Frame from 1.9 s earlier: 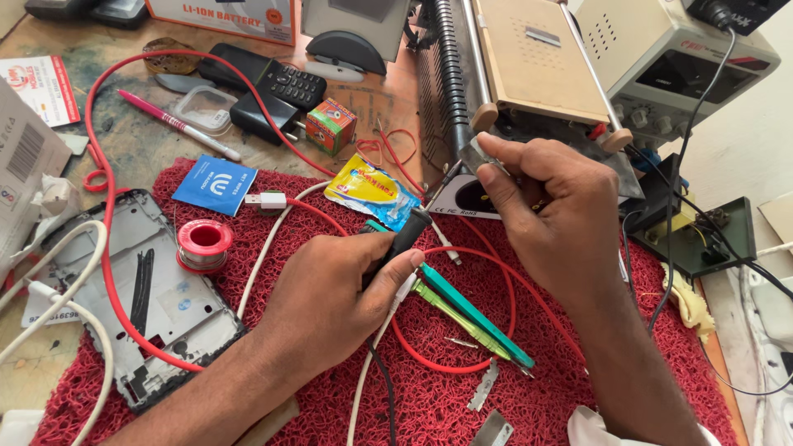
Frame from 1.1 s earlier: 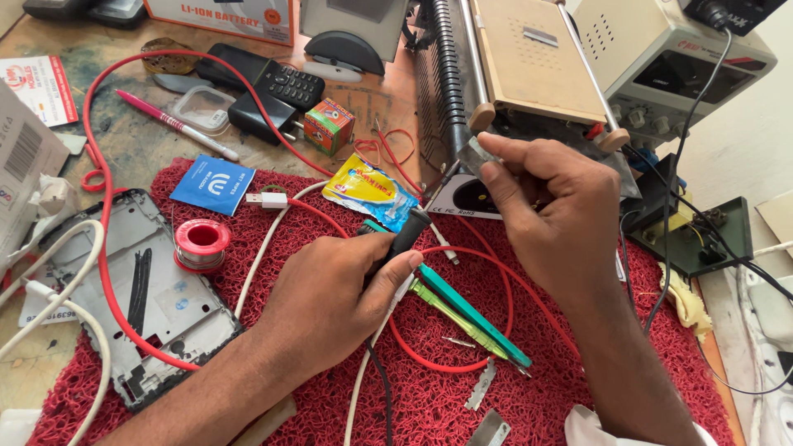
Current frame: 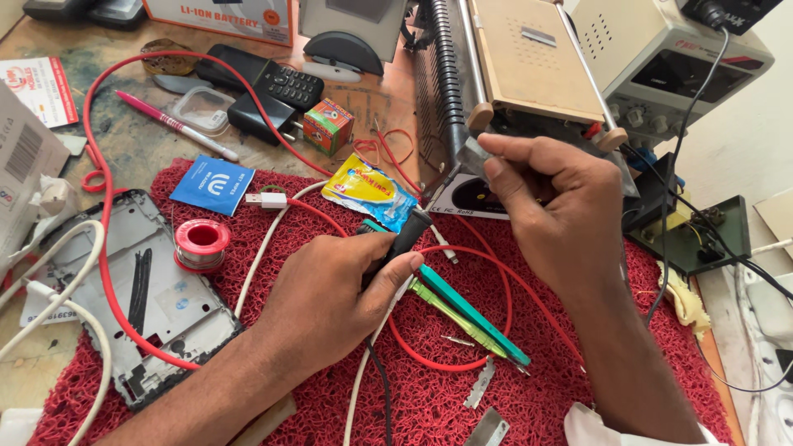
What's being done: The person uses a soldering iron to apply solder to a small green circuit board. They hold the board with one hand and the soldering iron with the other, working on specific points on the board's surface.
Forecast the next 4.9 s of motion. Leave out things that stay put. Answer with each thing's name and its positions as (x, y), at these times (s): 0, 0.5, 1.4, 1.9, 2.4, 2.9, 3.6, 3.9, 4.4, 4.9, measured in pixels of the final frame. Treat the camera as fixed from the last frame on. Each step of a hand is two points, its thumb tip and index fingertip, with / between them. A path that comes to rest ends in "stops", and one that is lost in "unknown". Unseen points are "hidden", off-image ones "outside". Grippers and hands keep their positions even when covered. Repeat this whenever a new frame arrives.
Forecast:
black soldering iron: (413, 227) (412, 227) (413, 227) (423, 236) (416, 232) (412, 228) (411, 225) (411, 229) (415, 228) (429, 228)
flat metal blade: (476, 155) (475, 156) (473, 158) (612, 99) (494, 144) (478, 154) (479, 144) (476, 151) (499, 138) (571, 117)
left hand: (417, 261)/(395, 276) (417, 262)/(398, 275) (417, 262)/(398, 272) (421, 266)/(400, 274) (416, 261)/(389, 279) (411, 256)/(383, 283) (407, 247)/(383, 279) (415, 258)/(386, 278) (414, 270)/(393, 266) (430, 263)/(399, 268)
right hand: (492, 165)/(486, 141) (493, 162)/(487, 140) (490, 166)/(483, 146) (614, 94)/(616, 76) (516, 159)/(518, 136) (501, 162)/(506, 146) (497, 159)/(498, 141) (494, 161)/(495, 145) (500, 157)/(501, 143) (578, 143)/(586, 122)

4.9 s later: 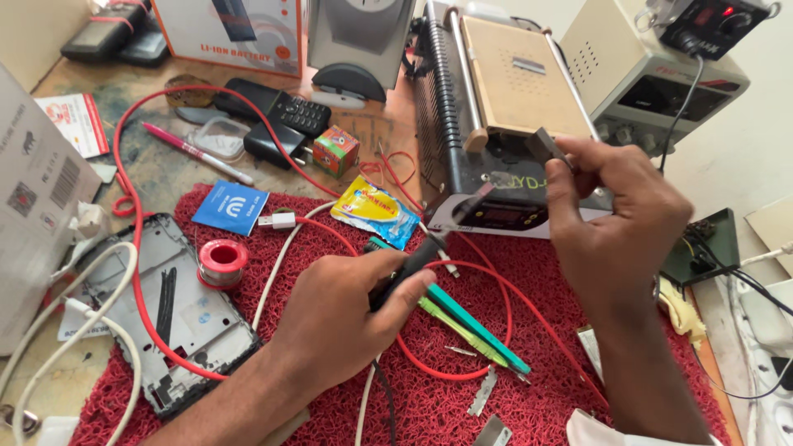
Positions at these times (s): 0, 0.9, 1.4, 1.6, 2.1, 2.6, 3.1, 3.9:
black soldering iron: (428, 249) (397, 238) (396, 241) (396, 240) (378, 224) (381, 233) (392, 248) (540, 223)
flat metal blade: (548, 147) (541, 178) (499, 199) (505, 199) (532, 201) stops
left hand: (428, 281)/(401, 286) (401, 266)/(393, 242) (400, 262)/(392, 236) (400, 262)/(390, 235) (388, 248)/(379, 229) (396, 275)/(393, 238) (402, 295)/(411, 269) (341, 227)/(358, 241)
right hand: (558, 169)/(563, 151) (544, 193)/(541, 168) (514, 204)/(515, 197) (512, 214)/(516, 194) (458, 251)/(451, 237) (391, 325)/(357, 270) (406, 321)/(375, 282) (652, 178)/(555, 211)

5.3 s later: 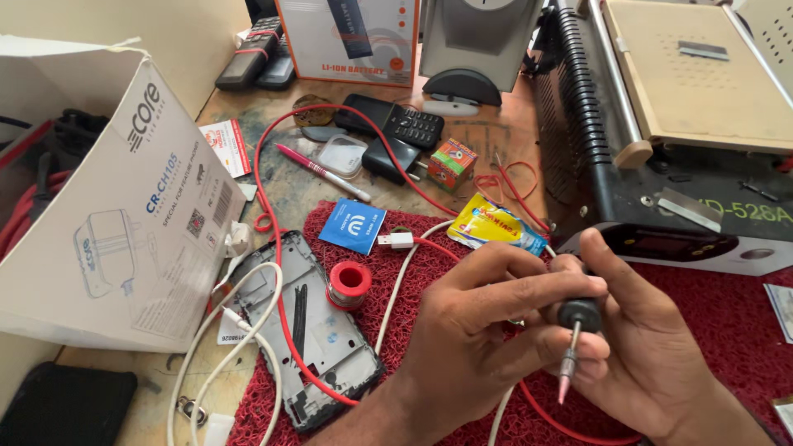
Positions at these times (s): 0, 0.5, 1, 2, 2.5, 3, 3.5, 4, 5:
black soldering iron: (579, 315) (582, 324) (580, 326) (580, 294) (577, 302) (576, 304) (576, 302) (555, 271) (516, 254)
left hand: (590, 347)/(586, 286) (578, 343)/(587, 293) (575, 343)/(582, 292) (569, 320)/(570, 275) (570, 328)/(579, 287) (569, 329)/(576, 287) (564, 326)/(572, 284) (551, 295)/(560, 277) (495, 240)/(528, 283)
right hand: (606, 236)/(576, 285) (610, 243)/(581, 292) (583, 251)/(568, 288) (583, 286)/(559, 388) (569, 307)/(553, 384) (569, 311)/(555, 390) (571, 295)/(551, 388) (578, 267)/(546, 382) (487, 341)/(539, 314)

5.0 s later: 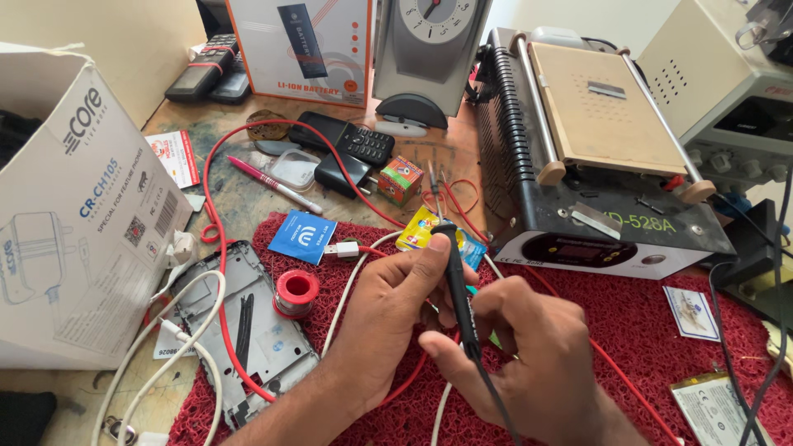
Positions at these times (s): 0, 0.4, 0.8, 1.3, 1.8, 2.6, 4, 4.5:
black soldering iron: (451, 258) (469, 268) (486, 270) (719, 222) (620, 237) (627, 266) (533, 251) (549, 236)
small green circuit board: hidden hidden hidden hidden (455, 325) (453, 324) (504, 346) (500, 298)
left hand: (433, 245)/(463, 284) (451, 262)/(488, 291) (456, 275)/(494, 290) (480, 298)/(478, 295) (430, 266)/(427, 243) (452, 336)/(460, 318) (478, 351)/(474, 343) (470, 311)/(472, 280)
right hand: (424, 337)/(470, 310) (435, 350)/(449, 326) (443, 332)/(465, 319) (681, 248)/(727, 214) (608, 262)/(634, 255) (746, 223)/(669, 261) (535, 312)/(544, 253) (538, 279)/(553, 234)

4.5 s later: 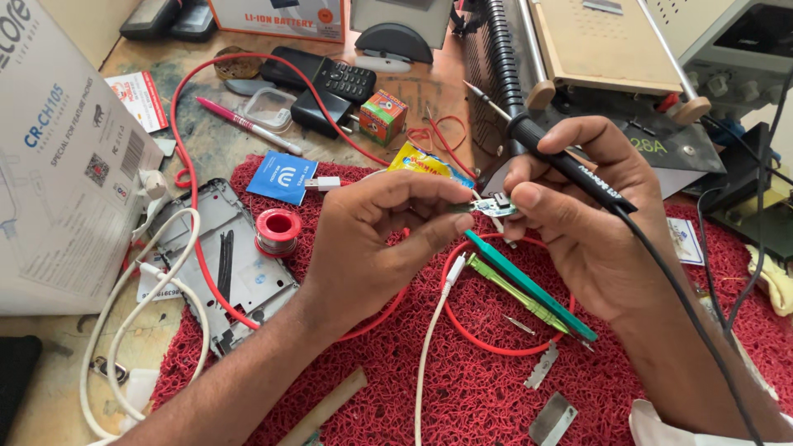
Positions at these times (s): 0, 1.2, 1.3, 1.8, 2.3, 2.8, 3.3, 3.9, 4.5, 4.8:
black soldering iron: (543, 145) (530, 178) (527, 179) (512, 185) (516, 183) (536, 172) (531, 178) (513, 187) (518, 172) (512, 176)
small green circuit board: (492, 206) (459, 200) (466, 205) (465, 210) (466, 206) (467, 203) (465, 208) (457, 212) (468, 206) (459, 205)
left hand: (462, 226)/(464, 196) (446, 202)/(439, 179) (447, 203)/(441, 184) (446, 203)/(450, 190) (446, 199)/(449, 190) (450, 209)/(442, 179) (441, 208)/(432, 191) (438, 204)/(438, 191) stops
right hand: (531, 189)/(547, 143) (492, 223)/(516, 204) (487, 223)/(511, 205) (485, 227)/(493, 211) (484, 223)/(494, 211) (498, 217)/(523, 194) (493, 222)/(517, 206) (476, 227)/(491, 207) (482, 228)/(504, 198) (480, 219)/(486, 193)

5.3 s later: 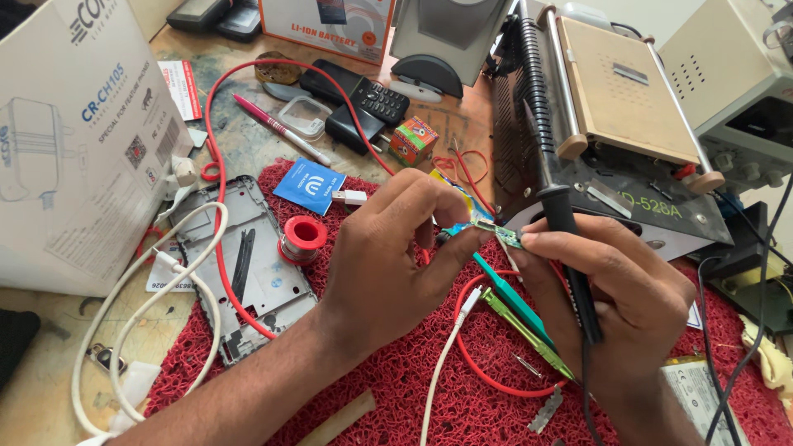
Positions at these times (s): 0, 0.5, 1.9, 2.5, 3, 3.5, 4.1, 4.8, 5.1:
black soldering iron: (560, 217) (563, 216) (558, 226) (557, 226) (548, 230) (542, 226) (543, 222) (526, 252) (518, 244)
small green circuit board: (501, 233) (505, 238) (507, 244) (507, 242) (504, 241) (501, 214) (490, 233) (475, 257) (473, 249)
left hand: (477, 233)/(457, 219) (487, 241)/(461, 230) (480, 255)/(460, 244) (496, 261)/(462, 239) (485, 261)/(462, 238) (482, 227)/(466, 198) (472, 235)/(468, 202) (458, 236)/(455, 226) (458, 236)/(450, 210)
right hand: (519, 253)/(537, 231) (524, 249)/(539, 232) (531, 260)/(539, 239) (528, 262)/(539, 243) (523, 264)/(539, 251) (509, 250)/(521, 243) (513, 249)/(531, 234) (497, 269)/(513, 262) (491, 270)/(505, 261)

